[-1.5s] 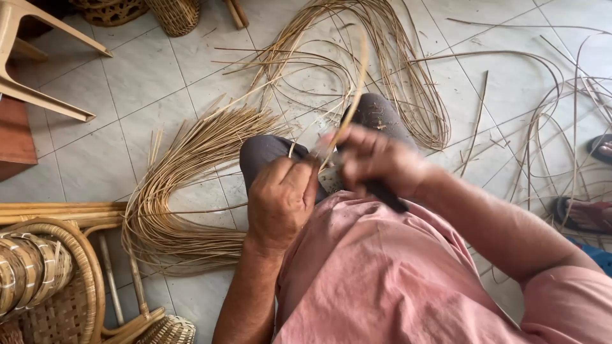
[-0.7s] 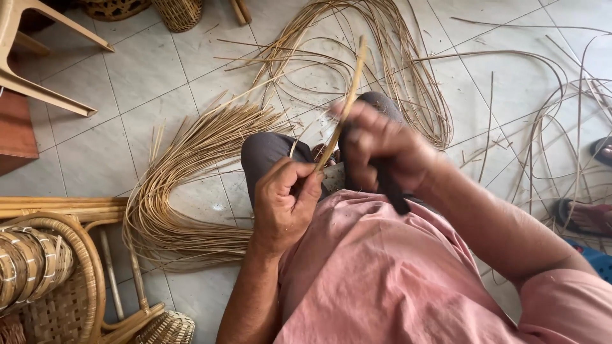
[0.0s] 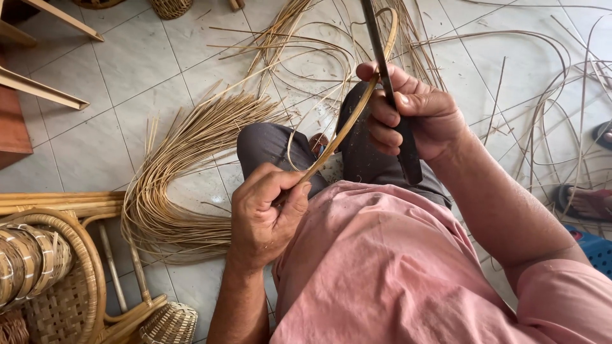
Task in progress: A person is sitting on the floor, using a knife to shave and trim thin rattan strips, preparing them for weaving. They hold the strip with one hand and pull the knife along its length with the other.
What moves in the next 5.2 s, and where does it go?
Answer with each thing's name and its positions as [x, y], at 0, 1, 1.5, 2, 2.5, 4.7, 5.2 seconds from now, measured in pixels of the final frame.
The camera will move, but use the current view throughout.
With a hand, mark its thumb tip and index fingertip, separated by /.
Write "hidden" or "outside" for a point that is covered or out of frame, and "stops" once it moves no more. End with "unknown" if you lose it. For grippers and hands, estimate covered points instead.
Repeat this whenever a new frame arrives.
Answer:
black-handled knife: [387, 86] [319, 174] [333, 127] [385, 107] [328, 176] [474, 129] [325, 164]
long flat rattan strip: [356, 115] [351, 112] [364, 95] [364, 112] [357, 107] [216, 115] [296, 125]
left hand: [309, 189]/[309, 177] [317, 170]/[316, 172] [325, 179]/[326, 175] [319, 171]/[318, 164] [317, 184]/[316, 179] [166, 212]/[176, 205] [286, 197]/[298, 196]
right hand: [402, 100]/[365, 71] [337, 182]/[311, 152] [353, 144]/[338, 122] [388, 106]/[376, 68] [345, 185]/[319, 161] [467, 103]/[452, 109] [305, 181]/[292, 167]

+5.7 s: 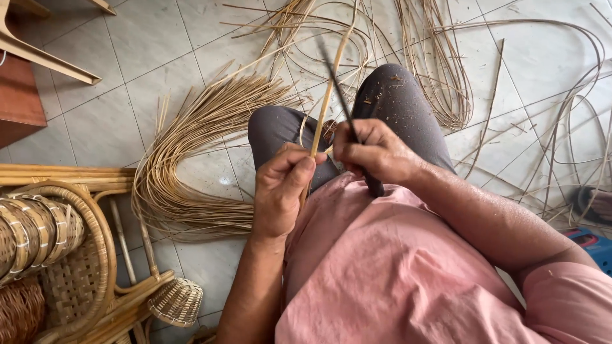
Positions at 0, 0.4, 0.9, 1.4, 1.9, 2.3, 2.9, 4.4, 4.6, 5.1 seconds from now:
black-handled knife: [349, 119] [322, 157] [362, 101] [471, 79] [329, 136] [459, 21] [366, 151] [395, 82] [359, 154] [362, 143]
long flat rattan strip: [325, 103] [315, 98] [295, 115] [192, 103] [311, 97] [309, 110] [360, 112] [356, 109] [355, 105] [366, 107]
left hand: [310, 159]/[323, 157] [312, 144]/[324, 141] [248, 172]/[261, 164] [150, 218]/[160, 209] [293, 191]/[304, 186] [293, 207]/[302, 201] [320, 197]/[318, 195] [320, 192]/[321, 188] [322, 183]/[321, 179] [329, 191]/[331, 188]
right hand: [333, 153]/[340, 162] [316, 187]/[327, 192] [367, 125]/[365, 122] [461, 92]/[479, 74] [316, 158]/[306, 160] [426, 33]/[423, 40] [362, 157]/[334, 144] [386, 97]/[382, 76] [369, 166]/[356, 136] [356, 153]/[367, 148]

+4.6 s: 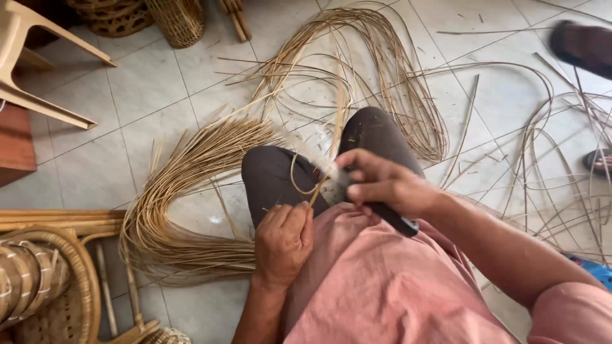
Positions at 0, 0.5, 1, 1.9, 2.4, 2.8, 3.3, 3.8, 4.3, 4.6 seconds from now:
black-handled knife: [342, 182] [345, 172] [402, 108] [361, 142] [333, 185] [327, 202] [350, 139] [326, 204] [374, 119] [370, 116]
long flat rattan strip: [337, 139] [346, 140] [333, 148] [359, 135] [347, 118] [345, 121] [356, 131] [345, 132] [348, 143] [347, 140]
left hand: [310, 210]/[309, 206] [317, 218]/[319, 215] [305, 222]/[304, 216] [302, 245]/[300, 238] [318, 193]/[328, 188] [307, 212]/[319, 215] [312, 215]/[312, 206] [313, 216]/[317, 214] [306, 237]/[308, 235] [305, 239]/[308, 236]
right hand: [352, 193]/[339, 166] [340, 181]/[350, 176] [386, 123]/[394, 124] [369, 143]/[353, 129] [341, 182]/[320, 165] [347, 195]/[320, 171] [356, 162]/[335, 144] [343, 200]/[320, 181] [372, 123]/[350, 108] [376, 119]/[350, 102]

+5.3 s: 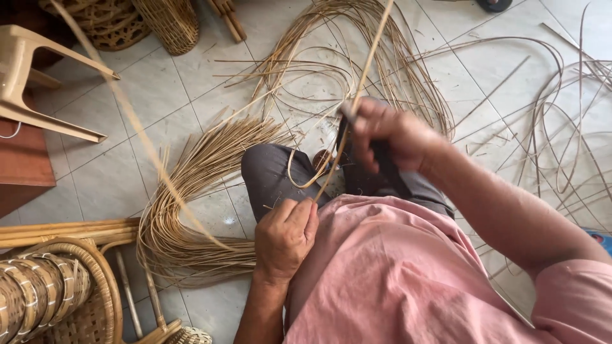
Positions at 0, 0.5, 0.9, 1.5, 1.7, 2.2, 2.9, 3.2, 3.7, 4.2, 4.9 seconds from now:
black-handled knife: [356, 124] [362, 112] [396, 88] [408, 63] [433, 76] [407, 81] [358, 91] [321, 84] outside [395, 75] [306, 190]
long flat rattan strip: [348, 124] [347, 120] [309, 107] [315, 116] [296, 114] [284, 123] [266, 120] [293, 117] [325, 136] [226, 140] [314, 106]
left hand: [314, 205]/[312, 200] [316, 206]/[319, 203] [303, 201]/[314, 199] [302, 212]/[309, 206] [288, 219]/[294, 213] [275, 231]/[281, 223] [263, 225]/[270, 214] [277, 233]/[283, 221] [272, 260]/[278, 251] [210, 237]/[217, 231] [295, 192]/[297, 183]
right hand: [359, 131]/[345, 120] [362, 111]/[343, 98] [362, 132]/[352, 114] [381, 75]/[382, 90] [403, 87]/[408, 98] [334, 294]/[320, 277] [329, 135]/[318, 117] [304, 105]/[288, 107] outside/[429, 1] [591, 35]/[584, 29] [315, 194]/[285, 174]

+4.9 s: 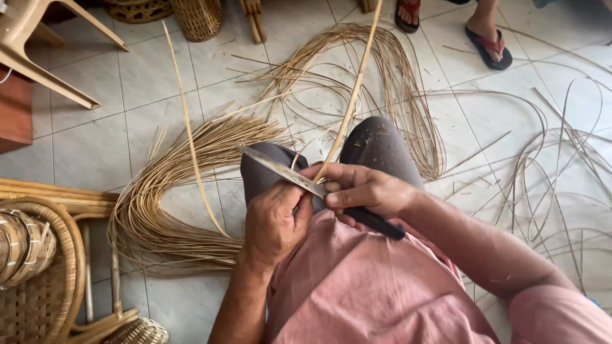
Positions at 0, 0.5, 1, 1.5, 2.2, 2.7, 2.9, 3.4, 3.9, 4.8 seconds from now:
black-handled knife: [322, 192] [367, 154] [338, 180] [360, 115] [335, 152] [333, 163] [328, 177] [329, 170] [353, 139] [347, 198]
long flat rattan strip: [348, 115] [335, 124] [343, 122] [354, 127] [364, 109] [355, 112] [350, 111] [347, 118] [350, 124] [262, 112]
left hand: [314, 191]/[318, 183] [309, 204]/[312, 204] [302, 206]/[300, 204] [293, 224]/[295, 215] [329, 177]/[326, 183] [323, 187]/[321, 194] [322, 193]/[322, 197] [320, 197]/[320, 203] [315, 206]/[315, 212] [242, 195]/[247, 201]
right hand: [331, 197]/[303, 174] [356, 131]/[344, 103] [339, 174]/[316, 153] [366, 118]/[354, 105] [349, 162]/[335, 138] [338, 173]/[340, 176] [334, 183]/[330, 186] [336, 177]/[325, 179] [357, 139]/[346, 137] [313, 172]/[307, 169]

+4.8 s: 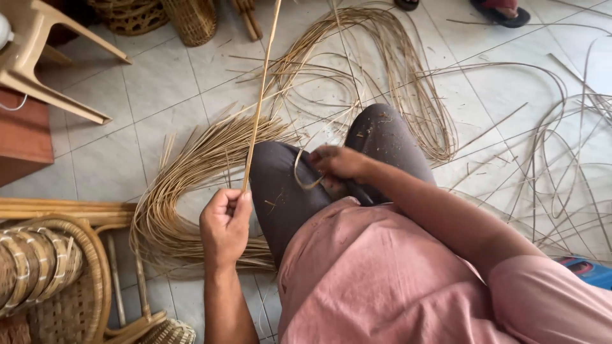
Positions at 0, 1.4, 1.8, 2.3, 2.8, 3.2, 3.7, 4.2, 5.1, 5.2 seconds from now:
black-handled knife: [354, 189] [475, 135] [347, 162] [327, 187] [367, 143] [406, 89] [388, 104] [355, 176] [386, 104] [391, 99]
long flat rattan strip: [258, 110] [351, 101] [366, 109] [365, 111] [362, 120] [362, 134] [371, 117] [389, 118] [356, 148] [362, 143]
left hand: [246, 195]/[251, 201] [313, 191]/[309, 195] [327, 180]/[327, 185] [327, 186]/[329, 183] [326, 199]/[325, 206] [307, 230]/[305, 232] [343, 194]/[342, 196] [333, 202]/[332, 202] [326, 176]/[341, 177] [320, 179]/[340, 174]
right hand: [317, 165]/[312, 162] [482, 136]/[440, 136] [356, 175]/[340, 175] [339, 192]/[316, 176] [370, 138]/[358, 136] [412, 89]/[387, 70] [394, 108]/[368, 89] [362, 184]/[352, 182] [365, 123]/[363, 113] [370, 118]/[366, 106]

